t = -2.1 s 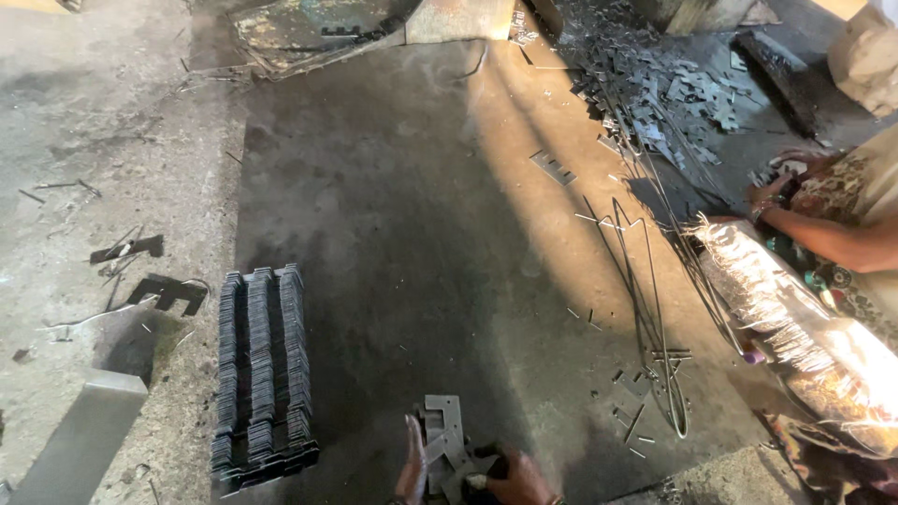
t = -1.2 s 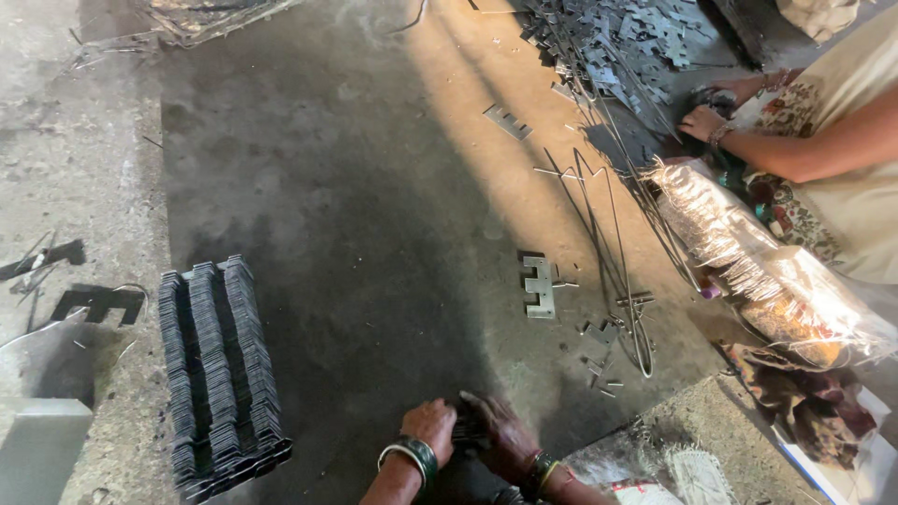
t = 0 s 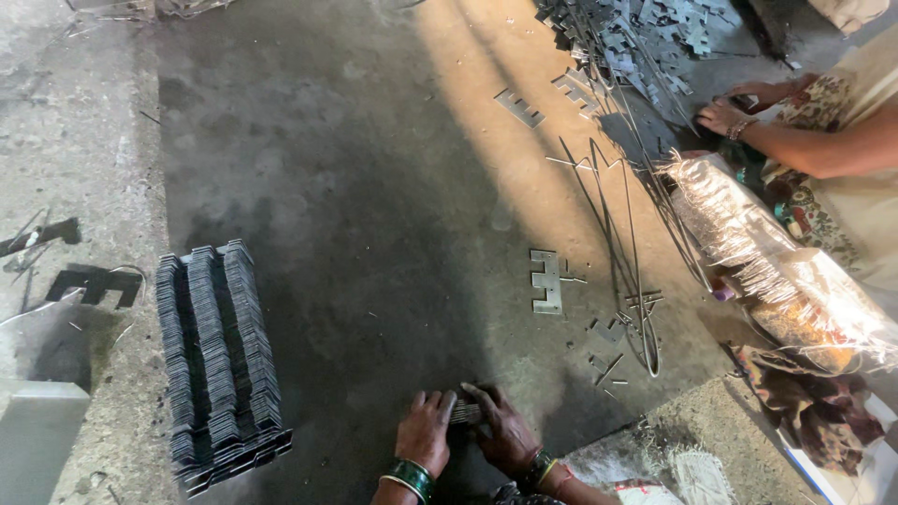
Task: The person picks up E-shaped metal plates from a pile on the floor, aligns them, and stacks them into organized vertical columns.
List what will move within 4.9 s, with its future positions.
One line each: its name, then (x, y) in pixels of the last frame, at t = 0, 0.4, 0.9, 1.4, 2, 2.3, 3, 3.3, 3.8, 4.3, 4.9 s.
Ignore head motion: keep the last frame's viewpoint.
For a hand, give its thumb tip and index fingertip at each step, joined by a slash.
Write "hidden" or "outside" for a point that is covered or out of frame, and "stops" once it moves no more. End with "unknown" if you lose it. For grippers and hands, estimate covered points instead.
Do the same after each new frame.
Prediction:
bent wire hook tool: (626, 260) (626, 260) (623, 248) (606, 130) (553, 177) (577, 214) (568, 270) (552, 282) (560, 360) (594, 380) (607, 293)
small stack of E-shaped plates: (460, 411) (464, 418) (464, 418) (457, 443) (467, 443) (469, 432) (470, 424) (472, 415) (477, 409) (474, 405) (469, 404)
E-shaped metal plate: hidden hidden (563, 138) (563, 138) (563, 138) (563, 138) (548, 205) (547, 250) hidden hidden hidden
left hand: (439, 428)/(451, 395) (441, 440)/(450, 404) (447, 432)/(450, 402) (443, 446)/(446, 423) (458, 434)/(455, 423) (455, 438)/(457, 418) (455, 428)/(458, 407) (455, 426)/(459, 403) (456, 416)/(462, 395) (452, 412)/(460, 388) (453, 415)/(459, 389)
right hand: (473, 431)/(466, 383) (475, 432)/(479, 379) (629, 332)/(656, 316) (599, 209)/(621, 200) (565, 261)/(576, 235) (605, 302)/(616, 281) (582, 386)/(598, 355) (590, 395)/(601, 362) (616, 434)/(635, 406) (631, 469)/(650, 440) (621, 384)/(642, 356)

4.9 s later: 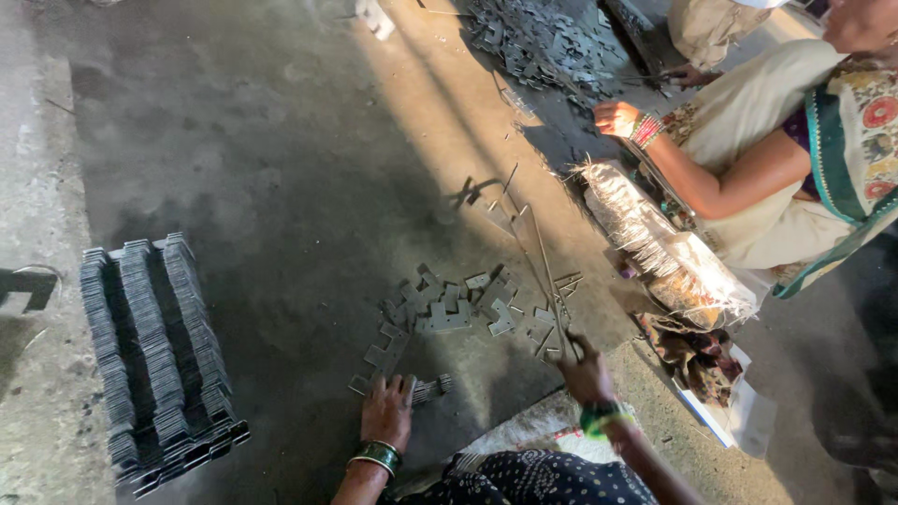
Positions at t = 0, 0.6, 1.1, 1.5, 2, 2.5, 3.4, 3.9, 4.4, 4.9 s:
bent wire hook tool: (540, 274) (581, 292) stops
small stack of E-shaped plates: (421, 390) (425, 394) (423, 406) (391, 404) (385, 412) (370, 419) (367, 430) (358, 441) (362, 437) (404, 411)
left hand: (406, 402)/(410, 376) (418, 413)/(411, 382) (410, 419)/(414, 398) (396, 404)/(376, 392) (366, 396)/(375, 401) (377, 402)/(372, 401) (354, 403)/(354, 409) (349, 417)/(357, 410) (381, 416)/(368, 402) (389, 411)/(381, 387)
right hand: (554, 357)/(570, 332) (599, 406)/(608, 377) (497, 278)/(497, 251) (475, 310)/(471, 301) (410, 387)/(418, 368) (459, 334)/(445, 303) (397, 366)/(387, 339) (440, 382)/(423, 367) (414, 397)/(391, 348) (405, 427)/(398, 373)

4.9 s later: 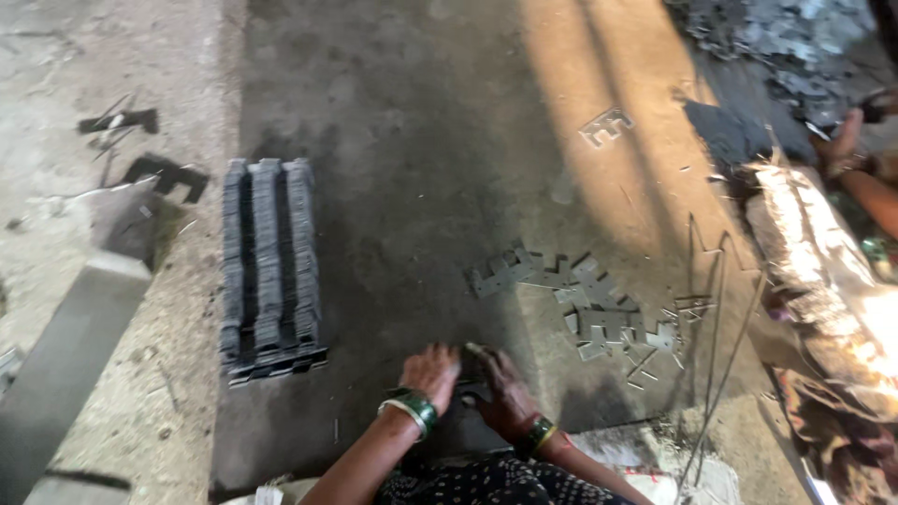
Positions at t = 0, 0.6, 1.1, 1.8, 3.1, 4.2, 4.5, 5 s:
small stack of E-shaped plates: (469, 382) (451, 376) (442, 368) (430, 341) (449, 335) (379, 363) stops
handful of E-shaped plates: hidden hidden hidden hidden hidden (313, 267) (326, 250) (320, 268)
left hand: (454, 375)/(452, 350) (400, 353)/(420, 343) (393, 312)/(372, 291) (297, 360)/(255, 311) (284, 323)/(279, 309) (284, 318)/(284, 303) (282, 314)/(278, 294) (285, 305)/(284, 293)
right hand: (465, 397)/(472, 344) (466, 398)/(480, 344) (464, 384)/(452, 342) (467, 361)/(446, 314) (481, 368)/(474, 330) (326, 305)/(345, 263) (340, 281)/(358, 237) (324, 289)/(345, 250)

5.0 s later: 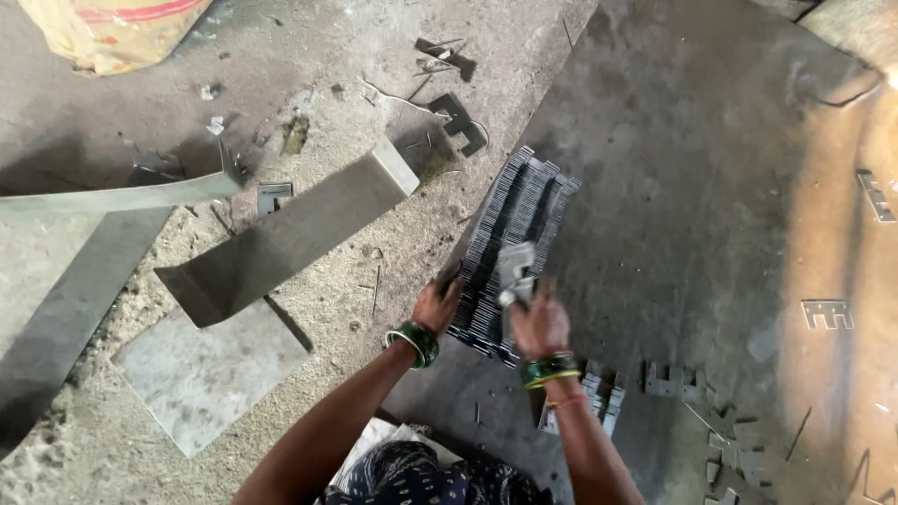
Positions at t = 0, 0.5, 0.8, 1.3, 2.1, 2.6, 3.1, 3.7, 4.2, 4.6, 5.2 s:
handful of E-shaped plates: (516, 269) (505, 288) (583, 290) (566, 336) (539, 356) (525, 354) (532, 368) (546, 368) (470, 336) (471, 333) hidden
left hand: (460, 277)/(458, 263) (455, 282)/(449, 256) (454, 287)/(452, 270) (441, 274)/(444, 271) (458, 260)/(452, 254) (453, 272)/(457, 259) (451, 329)/(448, 286) (440, 318)/(439, 293) (436, 314)/(443, 288) (448, 321)/(438, 291) (453, 321)/(439, 286)
right hand: (509, 289)/(545, 269) (496, 316)/(528, 294) (552, 308)/(580, 292) (557, 348)/(565, 333) (526, 383)/(547, 360) (516, 375)/(528, 384) (524, 394)/(551, 369) (535, 379)/(552, 375) (485, 359)/(492, 336) (455, 355)/(472, 309) (454, 347)/(468, 300)

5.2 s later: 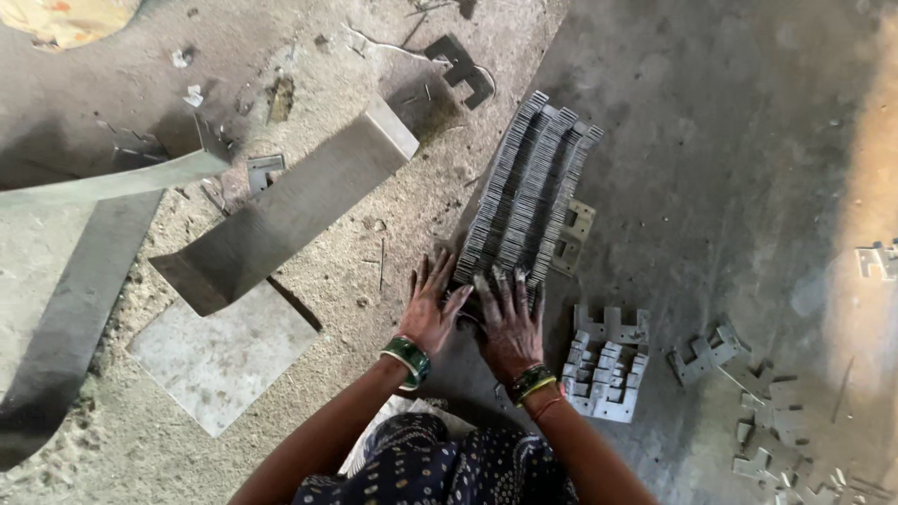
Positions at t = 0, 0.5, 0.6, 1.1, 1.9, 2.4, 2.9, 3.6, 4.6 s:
left hand: (467, 289)/(450, 252) (468, 271)/(455, 240) (464, 274)/(454, 244) (468, 275)/(453, 241) (447, 262)/(451, 242) (438, 255)/(443, 237) (457, 231)/(454, 198) (576, 266)/(559, 235) unknown
right hand: (468, 315)/(481, 267) (456, 326)/(485, 261) (451, 330)/(486, 263) (453, 330)/(487, 261) (518, 296)/(549, 278) (498, 289)/(541, 268) (619, 421)/(617, 371) (741, 470)/(744, 431) (739, 443)/(735, 406)

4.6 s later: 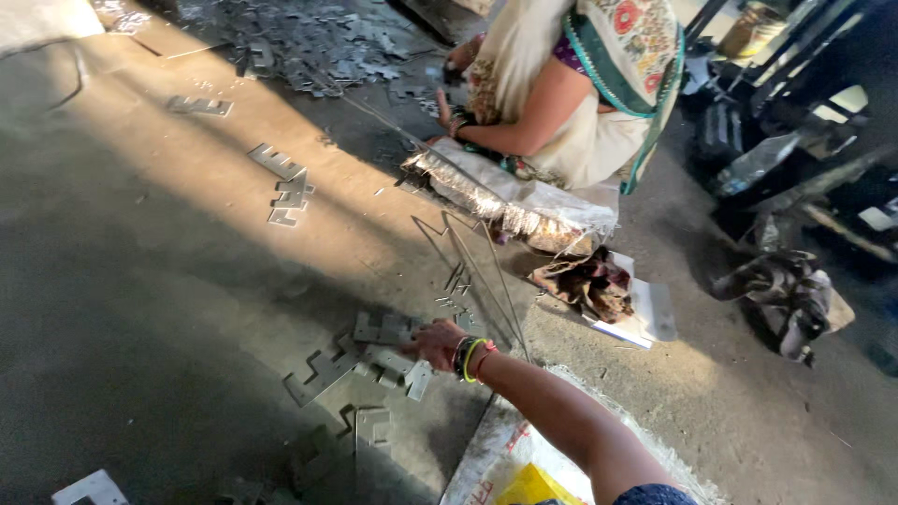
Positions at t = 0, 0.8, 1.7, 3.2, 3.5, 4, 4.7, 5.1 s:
bent wire hook tool: (480, 281) (480, 281) (480, 281) (480, 281) (480, 281) (480, 281) (490, 280) (454, 246)
right hand: (421, 356)/(391, 347) (399, 336)/(389, 308) (353, 436)/(332, 411) (406, 378)/(404, 354) (393, 447)/(403, 403) (398, 467)/(403, 434) (522, 352)/(542, 322) (515, 326)/(517, 300)

